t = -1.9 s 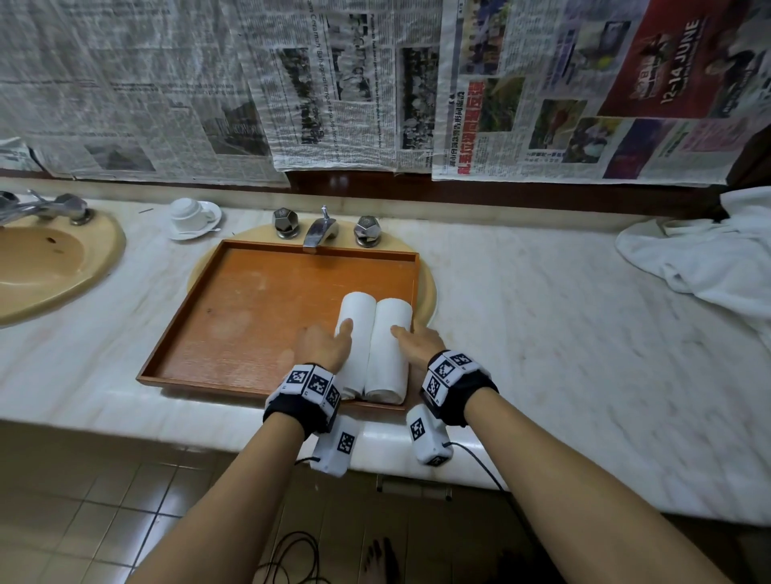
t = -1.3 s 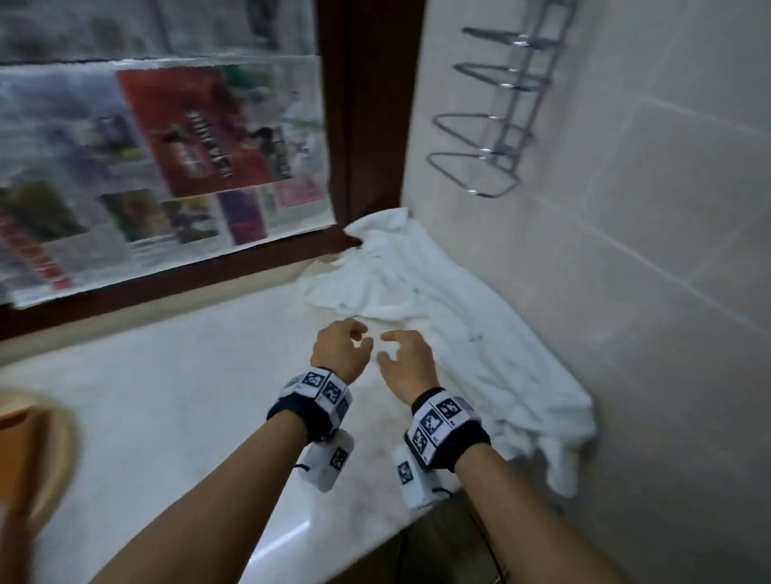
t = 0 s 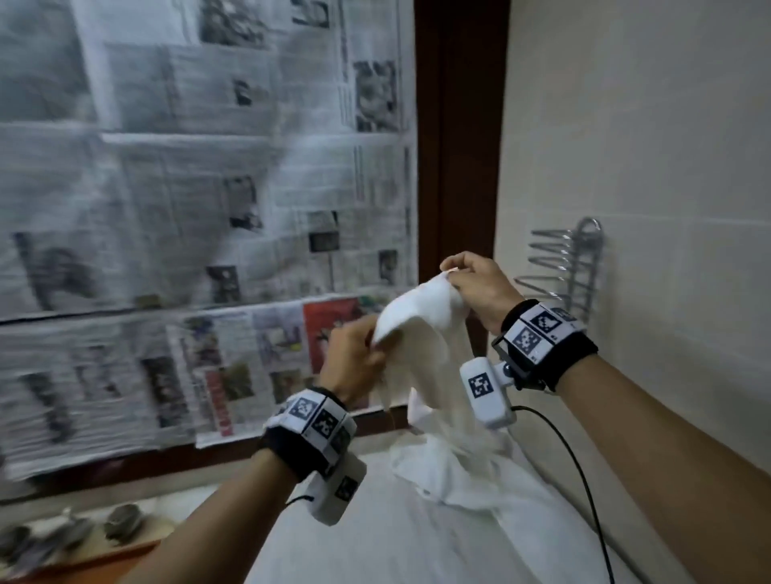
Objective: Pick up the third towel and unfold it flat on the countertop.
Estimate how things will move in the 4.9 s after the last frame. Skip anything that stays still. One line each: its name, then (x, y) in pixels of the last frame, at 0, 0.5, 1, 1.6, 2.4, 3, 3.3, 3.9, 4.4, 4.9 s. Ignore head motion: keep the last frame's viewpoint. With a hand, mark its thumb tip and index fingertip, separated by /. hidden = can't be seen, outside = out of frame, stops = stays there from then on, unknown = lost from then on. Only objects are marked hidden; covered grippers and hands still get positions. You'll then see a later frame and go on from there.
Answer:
white hand towel: (436, 367) (336, 394) (297, 380) (267, 362) outside outside outside outside stops
left hand: (394, 327)/(391, 335) (283, 237)/(278, 233) (153, 201)/(146, 219) (22, 49)/(19, 61) (247, 457)/(247, 468) outside/(308, 566) outside outside outside outside
right hand: (439, 271)/(431, 270) (366, 249)/(366, 258) (394, 199)/(399, 209) (383, 88)/(368, 97) (376, 436)/(378, 441) outside/(341, 557) outside/(379, 568) outside outside outside

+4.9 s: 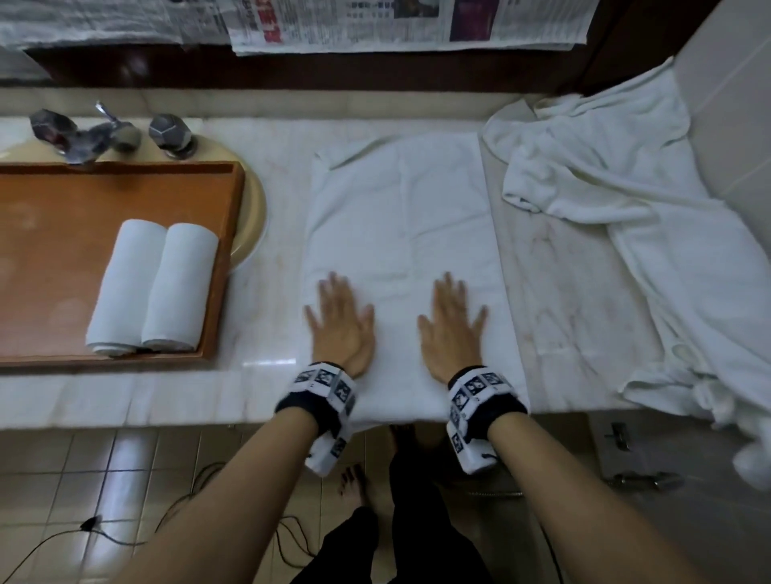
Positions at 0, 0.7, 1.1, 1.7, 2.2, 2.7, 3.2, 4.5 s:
white hand towel: (405, 277) (408, 276) (408, 270) (409, 254) (406, 250) (404, 250) (404, 258) (408, 276)
left hand: (367, 307)/(342, 281) (367, 247)/(343, 229) (383, 217)/(361, 202) (369, 172)/(350, 165) (389, 146)/(375, 138) (357, 159)/(351, 141) (363, 152)/(348, 132) (377, 328)/(372, 295)
right hand: (423, 314)/(441, 281) (443, 251)/(463, 228) (433, 224)/(453, 202) (444, 187)/(460, 169) (413, 176)/(418, 150) (421, 172)/(431, 144) (426, 166)/(443, 138) (420, 334)/(424, 298)

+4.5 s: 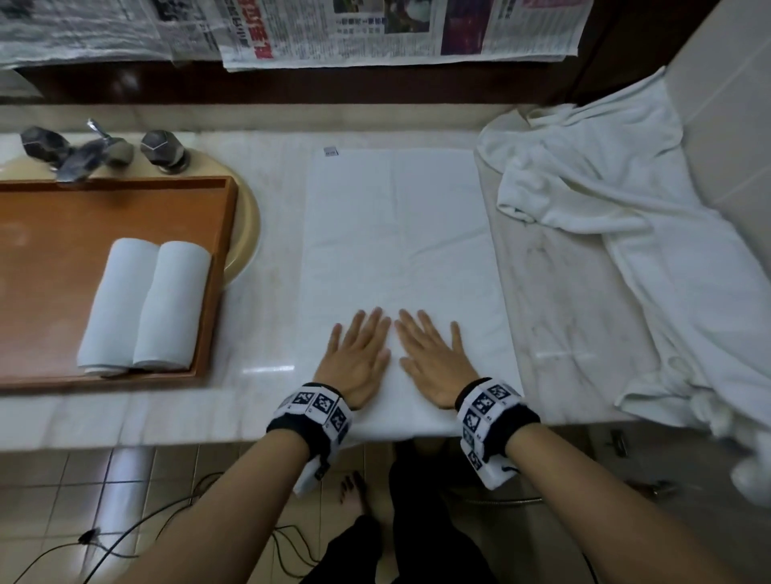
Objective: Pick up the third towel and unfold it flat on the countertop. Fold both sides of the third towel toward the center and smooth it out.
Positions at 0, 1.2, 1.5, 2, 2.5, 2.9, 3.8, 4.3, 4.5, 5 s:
white hand towel: (402, 289) (401, 289) (402, 286) (406, 271) (401, 280) (405, 274) (384, 271) (358, 270) stops
left hand: (372, 342)/(367, 308) (391, 289)/(383, 264) (392, 231)/(385, 213) (373, 201)/(361, 181) (343, 208)/(330, 182) (351, 204)/(332, 181) (405, 211)/(389, 221) (319, 242)/(317, 251) (311, 240)/(315, 250) (304, 222)/(306, 235)
right hand: (415, 347)/(419, 311) (404, 294)/(405, 260) (399, 239)/(397, 211) (416, 203)/(422, 178) (473, 155)/(467, 150) (429, 148)/(421, 142) (408, 113)/(391, 116) (333, 134)/(334, 140) (340, 155)/(329, 154) (342, 149)/(335, 148)

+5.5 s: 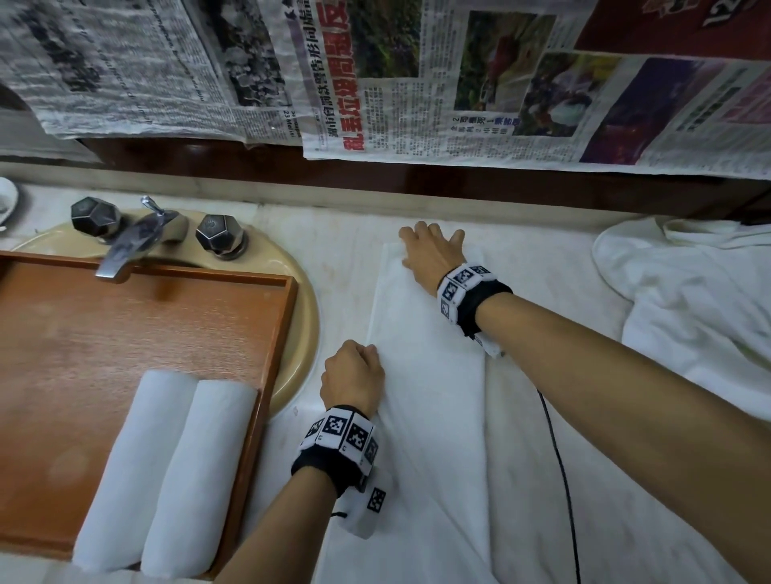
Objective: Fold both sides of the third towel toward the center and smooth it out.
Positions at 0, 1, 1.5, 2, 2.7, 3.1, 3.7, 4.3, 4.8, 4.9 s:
white hand towel: (430, 409) (427, 449) (429, 477) (427, 510) (417, 548) (407, 532) (400, 530) (401, 513) stops
left hand: (365, 345)/(365, 361) (375, 347)/(362, 366) outside/(480, 566) outside outside outside outside outside outside outside
right hand: (412, 258)/(406, 235) (457, 379)/(466, 331) (471, 514)/(466, 466) (470, 566)/(471, 470) outside/(468, 516) (428, 576)/(405, 517) (373, 550)/(343, 544) (344, 526)/(343, 528) (357, 505)/(338, 492) (352, 490)/(337, 485)

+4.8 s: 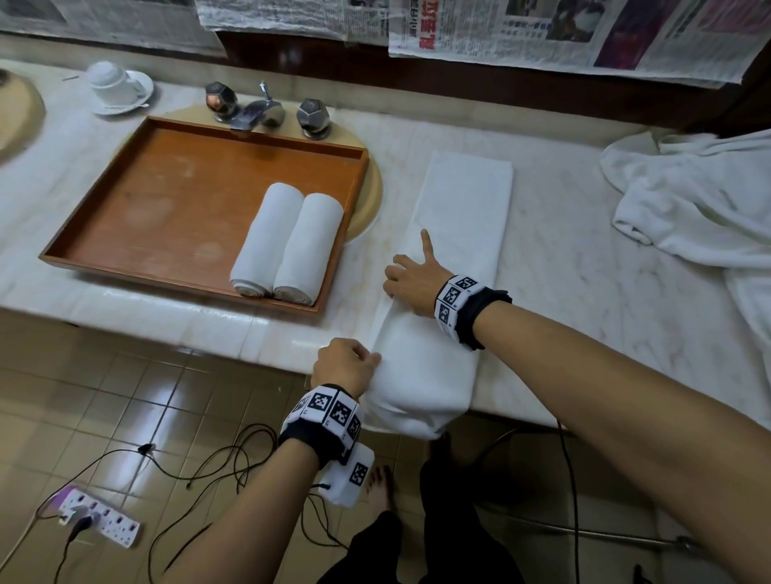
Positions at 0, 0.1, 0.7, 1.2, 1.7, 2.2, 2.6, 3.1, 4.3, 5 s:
white hand towel: (443, 289) (443, 288) (442, 283) (441, 285) (441, 284) (446, 282) (448, 271) (469, 248) (467, 263) (466, 267)
left hand: (378, 351)/(372, 362) (376, 352)/(371, 363) (376, 338)/(373, 346) (392, 315)/(379, 316) (387, 293)/(376, 291) (431, 235)/(403, 218) (440, 193)/(414, 180) (475, 201)/(468, 176) (454, 292)/(449, 261) (458, 277)/(442, 250)
right hand: (411, 286)/(395, 286) (409, 275)/(395, 280) (404, 263)/(399, 273) (401, 270)/(393, 271) (425, 250)/(426, 226) (466, 254)/(485, 226) (470, 247)/(491, 219) (498, 198)/(512, 174) (478, 308)/(489, 275) (486, 293)/(504, 264)

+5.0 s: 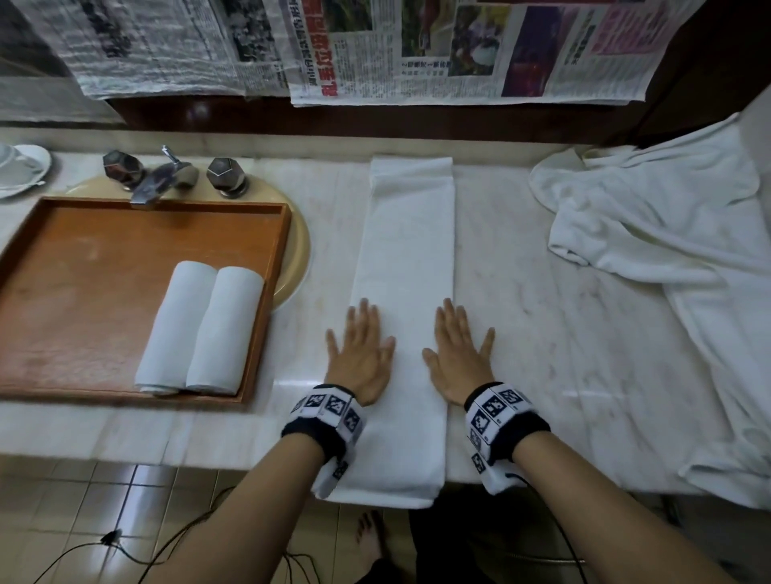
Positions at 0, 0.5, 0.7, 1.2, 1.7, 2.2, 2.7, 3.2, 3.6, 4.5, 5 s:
white hand towel: (401, 323) (402, 318) (398, 307) (400, 310) (399, 311) (400, 317) (397, 324) (396, 323) (396, 325) (401, 313) (401, 311)
left hand: (391, 338)/(374, 308) (394, 292)/(386, 262) (386, 273)/(377, 243) (348, 325)/(330, 298) (387, 397)/(382, 358) (365, 433)/(362, 382) (355, 484)/(329, 420) (330, 452)/(332, 465) (315, 443)/(326, 444) (397, 342)/(377, 317) (355, 266)/(323, 266)
right hand: (426, 347)/(442, 311) (423, 326)/(439, 290) (422, 303)/(438, 269) (453, 333)/(477, 305) (408, 406)/(425, 363) (420, 425)/(430, 379) (380, 459)/(380, 449) (390, 478)/(381, 476) (404, 472)/(392, 464) (414, 366)/(435, 332) (424, 314)/(442, 283)

